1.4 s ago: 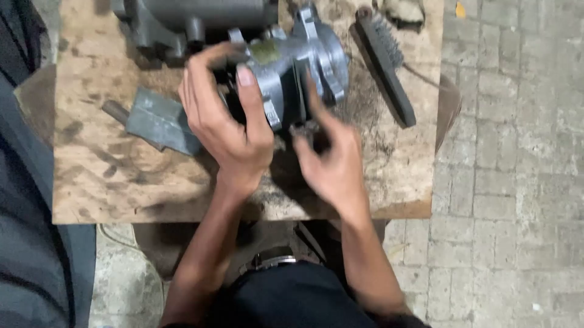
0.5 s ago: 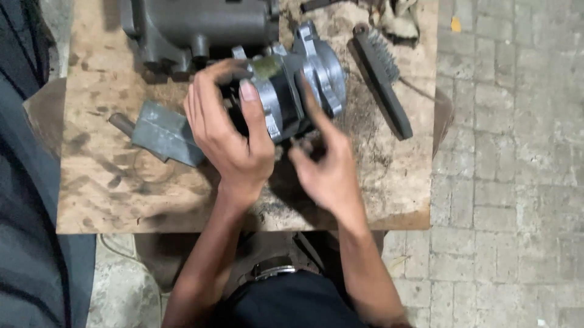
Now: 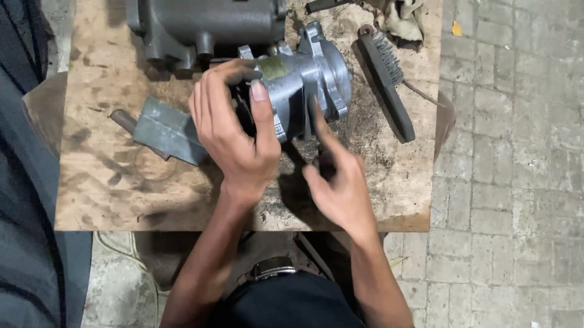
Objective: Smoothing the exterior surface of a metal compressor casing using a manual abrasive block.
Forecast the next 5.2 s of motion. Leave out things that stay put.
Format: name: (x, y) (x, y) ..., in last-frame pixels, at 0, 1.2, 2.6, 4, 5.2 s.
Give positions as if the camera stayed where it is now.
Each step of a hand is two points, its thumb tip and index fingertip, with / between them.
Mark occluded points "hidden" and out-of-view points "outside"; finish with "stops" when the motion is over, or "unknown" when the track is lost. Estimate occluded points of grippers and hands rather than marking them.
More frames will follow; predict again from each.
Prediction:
gray piece of sandpaper: (308, 117) (321, 127) (308, 114) (313, 123) (316, 122)
right hand: (310, 166)/(316, 112) (317, 143)/(331, 134) (304, 123)/(317, 92) (305, 134)/(316, 106) (310, 136)/(319, 103)

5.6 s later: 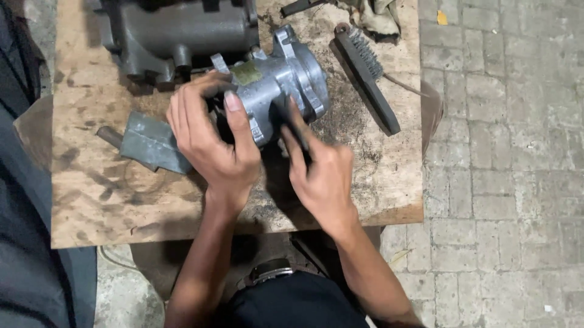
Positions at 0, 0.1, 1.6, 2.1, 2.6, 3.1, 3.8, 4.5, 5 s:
gray piece of sandpaper: (291, 122) (285, 108) (290, 120) (288, 118) (273, 90) (277, 98) (275, 91) (380, 90) (338, 77)
right hand: (289, 131)/(294, 100) (285, 116)/(289, 84) (292, 138)/(295, 103) (281, 129)/(291, 97) (276, 107)/(278, 71) (281, 115)/(285, 78) (279, 105)/(283, 71) (365, 102)/(395, 88) (317, 75)/(334, 57)

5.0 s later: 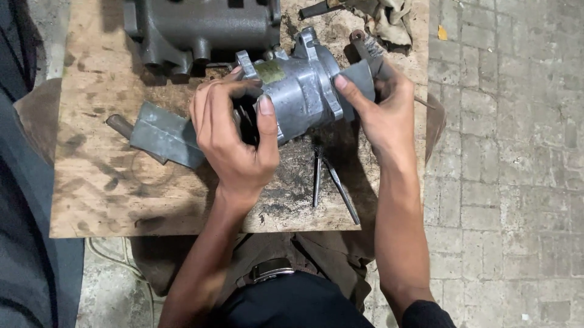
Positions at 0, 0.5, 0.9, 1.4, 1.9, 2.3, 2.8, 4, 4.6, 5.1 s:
gray piece of sandpaper: (358, 84) (361, 83) (364, 86) (359, 69) (381, 100) (349, 63) (349, 71) (346, 54) (342, 53) (344, 65)
silver metal compressor with pulley: (281, 96) (284, 95) (285, 98) (285, 99) (287, 84) (286, 75) (285, 63) stops
left hand: (262, 105)/(254, 93) (266, 106)/(255, 94) (266, 108)/(261, 99) (261, 99)/(254, 91) (264, 95)/(259, 84) (263, 98)/(261, 91) (268, 90)/(262, 85) (275, 88)/(268, 90) stops
right hand: (339, 80)/(354, 64) (337, 75)/(348, 66) (342, 80)/(349, 76) (335, 64)/(342, 69) (369, 100)/(373, 90) (330, 60)/(342, 50) (337, 74)/(352, 35) (311, 100)/(332, 34) (316, 107)/(337, 45) (300, 117)/(334, 49)

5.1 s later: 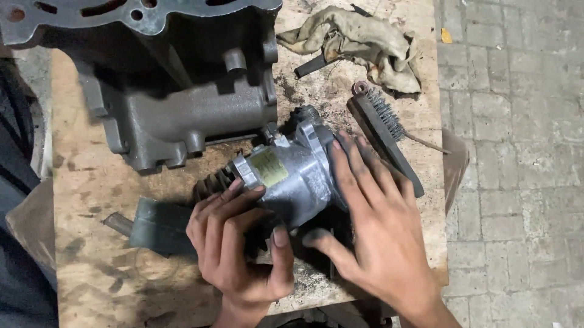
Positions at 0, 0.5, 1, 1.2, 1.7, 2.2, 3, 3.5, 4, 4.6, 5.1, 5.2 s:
gray piece of sandpaper: (350, 169) (357, 181) (359, 177) (362, 173) (357, 173) (342, 159) (345, 163) (341, 156) (350, 171) (368, 213) (357, 212) (361, 217)
silver metal compressor with pulley: (281, 182) (286, 182) (287, 185) (290, 184) (291, 180) (285, 180) (282, 177) (281, 175) (284, 182) (295, 185) (293, 191) (295, 195)
right hand: (306, 236)/(338, 146) (321, 258)/(353, 165) (329, 264)/(352, 166) (331, 256)/(349, 162) (342, 255)/(351, 173) (302, 228)/(325, 146) (306, 222)/(333, 154) (304, 215)/(326, 148) (315, 217)/(336, 164) (356, 228)/(353, 206) (336, 219)/(343, 193) (343, 227)/(347, 201)

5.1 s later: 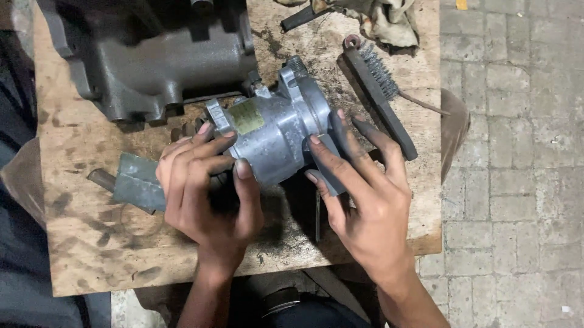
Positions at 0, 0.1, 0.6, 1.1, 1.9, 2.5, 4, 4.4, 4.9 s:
gray piece of sandpaper: (330, 162) (334, 167) (391, 172) (327, 147) (321, 148) (353, 244) (298, 230) (293, 234) (318, 147)
silver metal compressor with pulley: (259, 137) (260, 139) (260, 148) stops
left hand: (240, 163)/(236, 165) (241, 167)/(231, 166) (230, 170)/(234, 162) (228, 171)/(235, 167) (230, 177)/(233, 176) (231, 179)/(235, 172) (297, 243)/(284, 227) (298, 253)/(283, 235) (215, 180)/(177, 151)
right hand: (310, 171)/(315, 140) (317, 178)/(318, 149) (386, 171)/(389, 155) (305, 168)/(309, 138) (307, 172)/(297, 138) (374, 242)/(359, 221) (295, 243)/(307, 222) (300, 247)/(304, 223) (313, 148)/(320, 146)

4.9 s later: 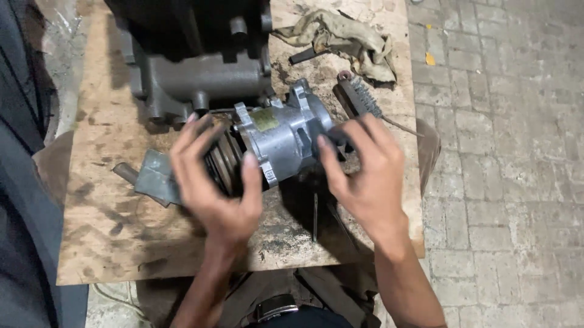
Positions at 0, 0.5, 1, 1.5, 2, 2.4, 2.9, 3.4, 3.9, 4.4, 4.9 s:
gray piece of sandpaper: (324, 137) (302, 128) (302, 130) (310, 150) (312, 147) (312, 148) (311, 138) (313, 138) (314, 141) stops
left hand: (244, 154)/(218, 129) (243, 148)/(228, 131) (243, 150)/(231, 133) stops
right hand: (321, 136)/(326, 137) (303, 131)/(312, 113) (297, 128)/(305, 128) (304, 154)/(310, 148) (307, 150)/(310, 144) (307, 151)/(308, 149) (309, 137)/(310, 137) (306, 142)/(310, 139) (308, 143)/(312, 139) (313, 150)/(313, 143) (307, 148)/(314, 144)

